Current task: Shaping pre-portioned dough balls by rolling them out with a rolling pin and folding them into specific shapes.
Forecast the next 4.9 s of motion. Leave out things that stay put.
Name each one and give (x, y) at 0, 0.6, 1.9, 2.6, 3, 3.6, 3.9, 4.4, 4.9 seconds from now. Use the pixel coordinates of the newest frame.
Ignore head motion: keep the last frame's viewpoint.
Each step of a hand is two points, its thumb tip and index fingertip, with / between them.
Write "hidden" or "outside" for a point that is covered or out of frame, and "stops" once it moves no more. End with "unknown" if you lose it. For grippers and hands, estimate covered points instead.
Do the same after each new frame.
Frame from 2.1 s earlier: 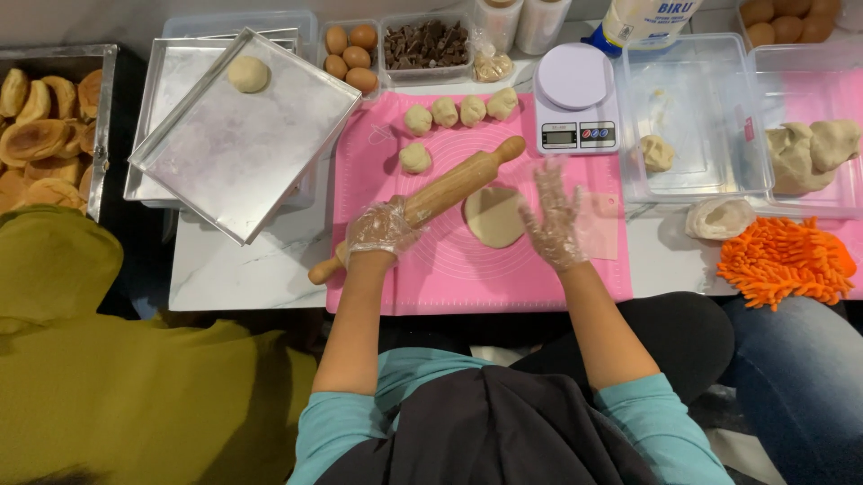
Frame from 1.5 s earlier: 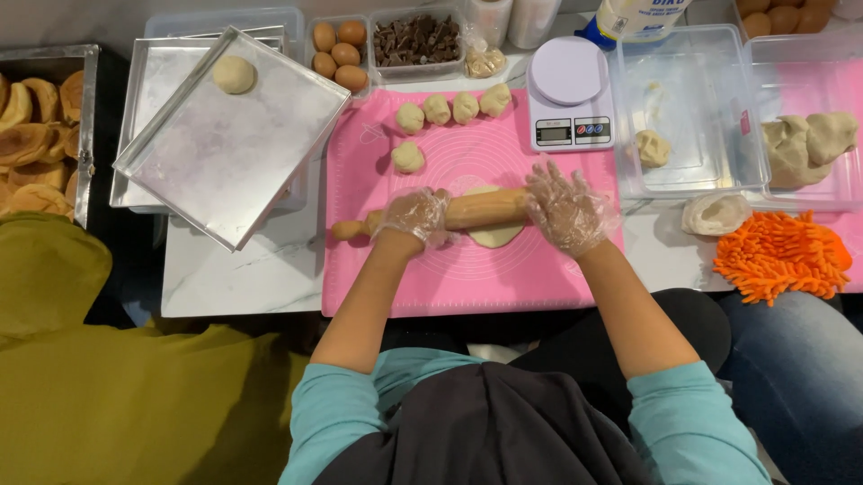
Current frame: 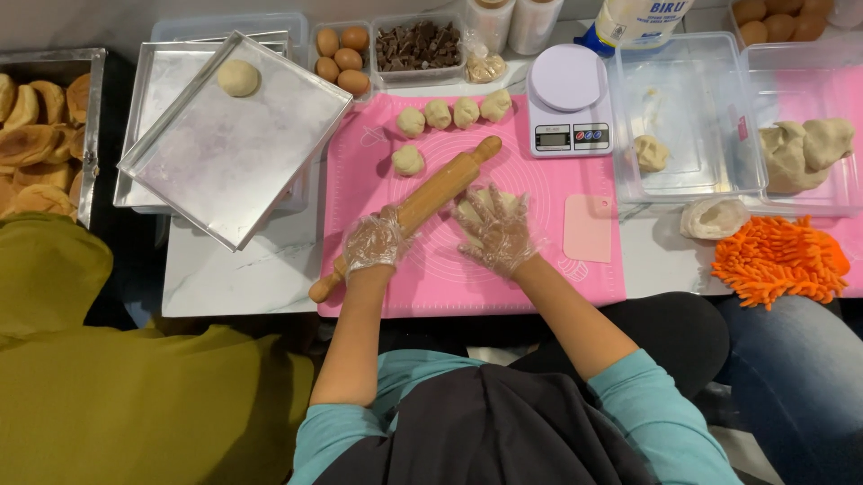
left hand: (415, 236)/(392, 215) (410, 229)/(393, 215) (408, 221)/(402, 197) (422, 123)/(424, 114) (412, 58)/(424, 29) (413, 70)/(412, 60) (416, 68)/(414, 63) (505, 210)/(503, 205) (462, 210)/(459, 192)
right hand: (457, 251)/(455, 213) (518, 216)/(527, 183) (552, 190)/(560, 174) (544, 194)/(543, 192) (541, 197)/(540, 193) (540, 193)/(541, 189) (540, 194)/(542, 189) (536, 197)/(538, 195) (537, 195)/(533, 185)

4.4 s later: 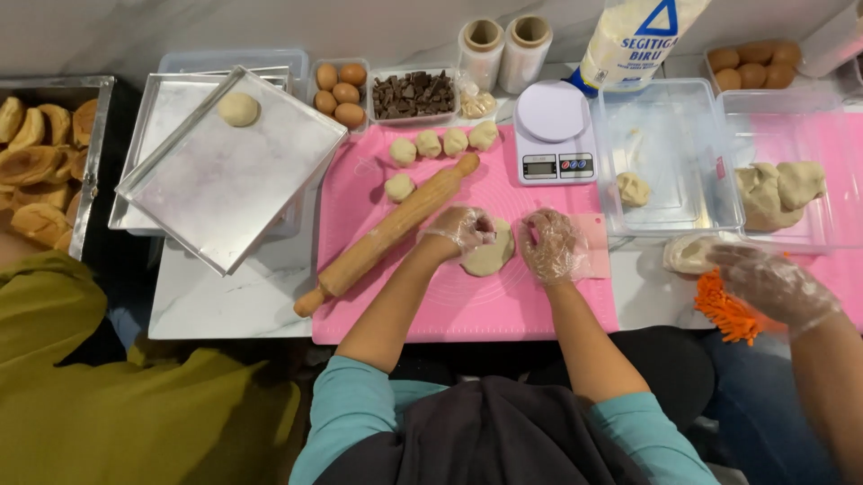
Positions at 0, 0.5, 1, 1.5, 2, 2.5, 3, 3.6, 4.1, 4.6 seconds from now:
left hand: (491, 239)/(490, 234) (452, 238)/(449, 220) (464, 237)/(455, 221) (468, 235)/(466, 225) (480, 240)/(467, 227) (473, 236)/(472, 231) (446, 220)/(485, 210) (458, 224)/(487, 216) (463, 220)/(490, 216) (466, 223)/(495, 217)
right hand: (523, 226)/(525, 224) (524, 224)/(520, 214) (500, 239)/(513, 232) (495, 245)/(505, 235) (510, 226)/(515, 211) (485, 246)/(494, 243) (480, 245)/(486, 243) (481, 244)/(486, 242) (471, 254)/(488, 227) (483, 244)/(487, 245)

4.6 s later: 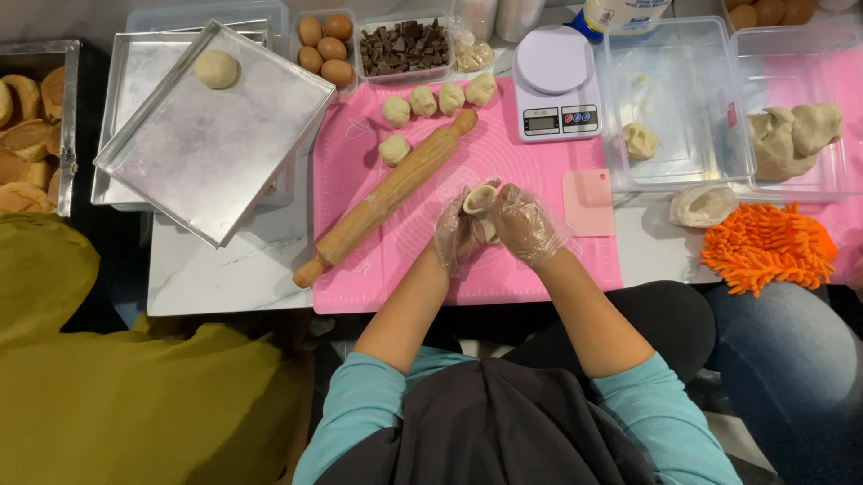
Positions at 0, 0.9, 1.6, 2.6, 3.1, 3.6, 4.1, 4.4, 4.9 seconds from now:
left hand: (466, 188)/(496, 181) (477, 191)/(500, 198) (472, 187)/(500, 192) (467, 192)/(488, 184) (474, 187)/(477, 198) (474, 193)/(492, 183) (468, 185)/(487, 185) (470, 193)/(483, 191) (469, 183)/(489, 173)
right hand: (486, 209)/(490, 209) (482, 208)/(486, 202) (467, 216)/(470, 206) (477, 217)/(487, 212) (479, 205)/(482, 204) (481, 203)/(487, 205) (482, 201)/(488, 206) (476, 212)/(482, 213) (499, 199)/(505, 193)

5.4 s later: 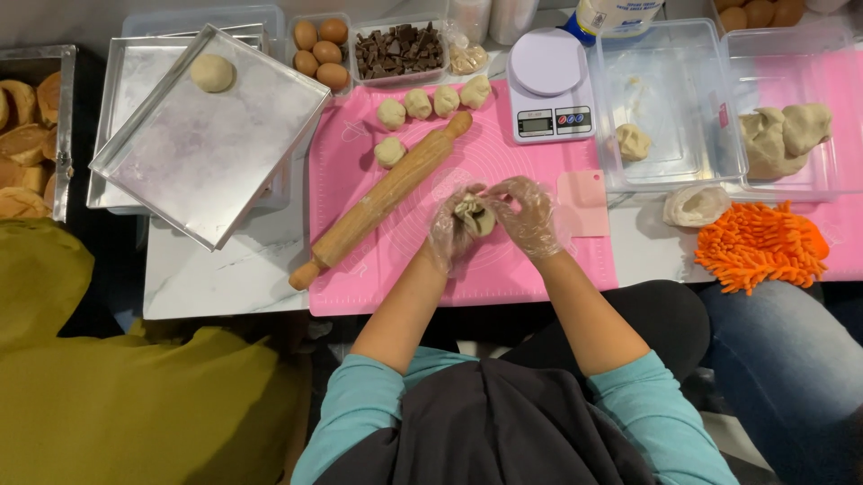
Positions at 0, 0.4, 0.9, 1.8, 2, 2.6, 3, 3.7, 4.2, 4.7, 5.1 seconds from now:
left hand: (465, 188)/(482, 183) (459, 189)/(480, 180) (461, 191)/(481, 183) (463, 193)/(487, 185) (463, 192)/(484, 183) (462, 191)/(479, 184) (459, 190)/(478, 183) (460, 184)/(477, 182) (463, 189)/(490, 182) (461, 214)/(485, 180) (471, 201)/(489, 183)
right hand: (486, 199)/(486, 197) (471, 218)/(479, 217) (489, 195)/(490, 196) (482, 206)/(484, 206) (484, 199)/(484, 200) (475, 213)/(482, 218) (491, 200)/(493, 197) (482, 223)/(483, 208) (471, 213)/(469, 211) (472, 213)/(473, 203) (478, 213)/(475, 210)

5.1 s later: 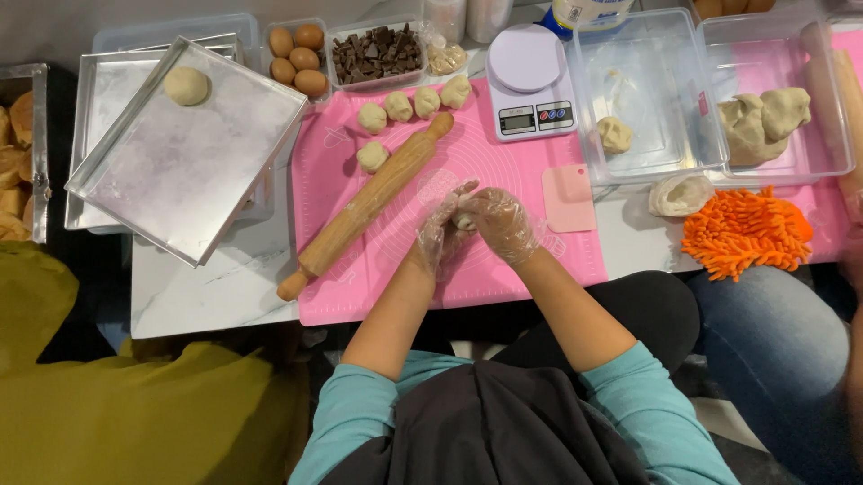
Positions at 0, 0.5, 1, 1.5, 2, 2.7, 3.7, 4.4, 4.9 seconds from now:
piece of pale dough: (464, 218) (462, 216) (456, 211) (455, 206) (460, 212) (461, 201) (455, 215) (461, 223) (461, 215)
left hand: (455, 202)/(473, 183) (454, 196)/(474, 181) (452, 195)/(462, 175) (451, 199)/(467, 177) (456, 193)/(483, 189) (469, 209)/(465, 171) (456, 213)/(442, 188) (460, 215)/(459, 199) (462, 217)/(455, 199)
right hand: (464, 213)/(460, 210) (458, 220)/(451, 218) (455, 215)/(460, 206) (452, 212)/(455, 204) (463, 212)/(464, 206) (465, 205)/(464, 184) (461, 210)/(458, 196) (458, 216)/(452, 201) (469, 203)/(468, 198)

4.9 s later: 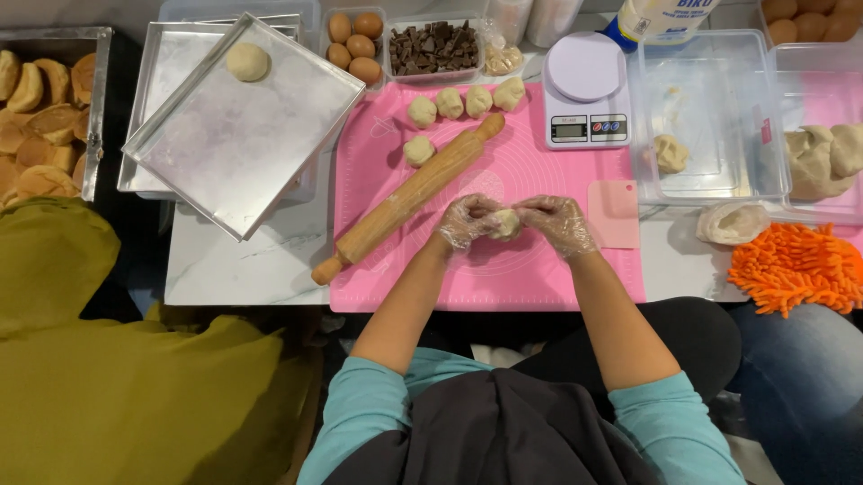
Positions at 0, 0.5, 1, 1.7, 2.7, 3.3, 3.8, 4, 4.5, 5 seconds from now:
piece of pale dough: (503, 224) (502, 225) (495, 211) (493, 211) (488, 207) (490, 209) (489, 208) (492, 208) (501, 214) (501, 220)
left hand: (501, 225)/(496, 206) (498, 213)/(489, 210) (504, 218)/(499, 187) (493, 209)/(492, 189) (498, 217)/(489, 187) (496, 219)/(489, 191) (495, 219)/(486, 189) (491, 211)/(487, 186) (484, 196)/(507, 194) (493, 214)/(491, 179)
right hand: (517, 213)/(515, 207) (514, 207)/(513, 202) (511, 208)/(516, 195) (515, 209)/(517, 198) (507, 216)/(509, 200) (513, 207)/(516, 200) (505, 216)/(511, 204) (508, 213)/(513, 202) (513, 206)/(517, 202) (496, 230)/(499, 203)

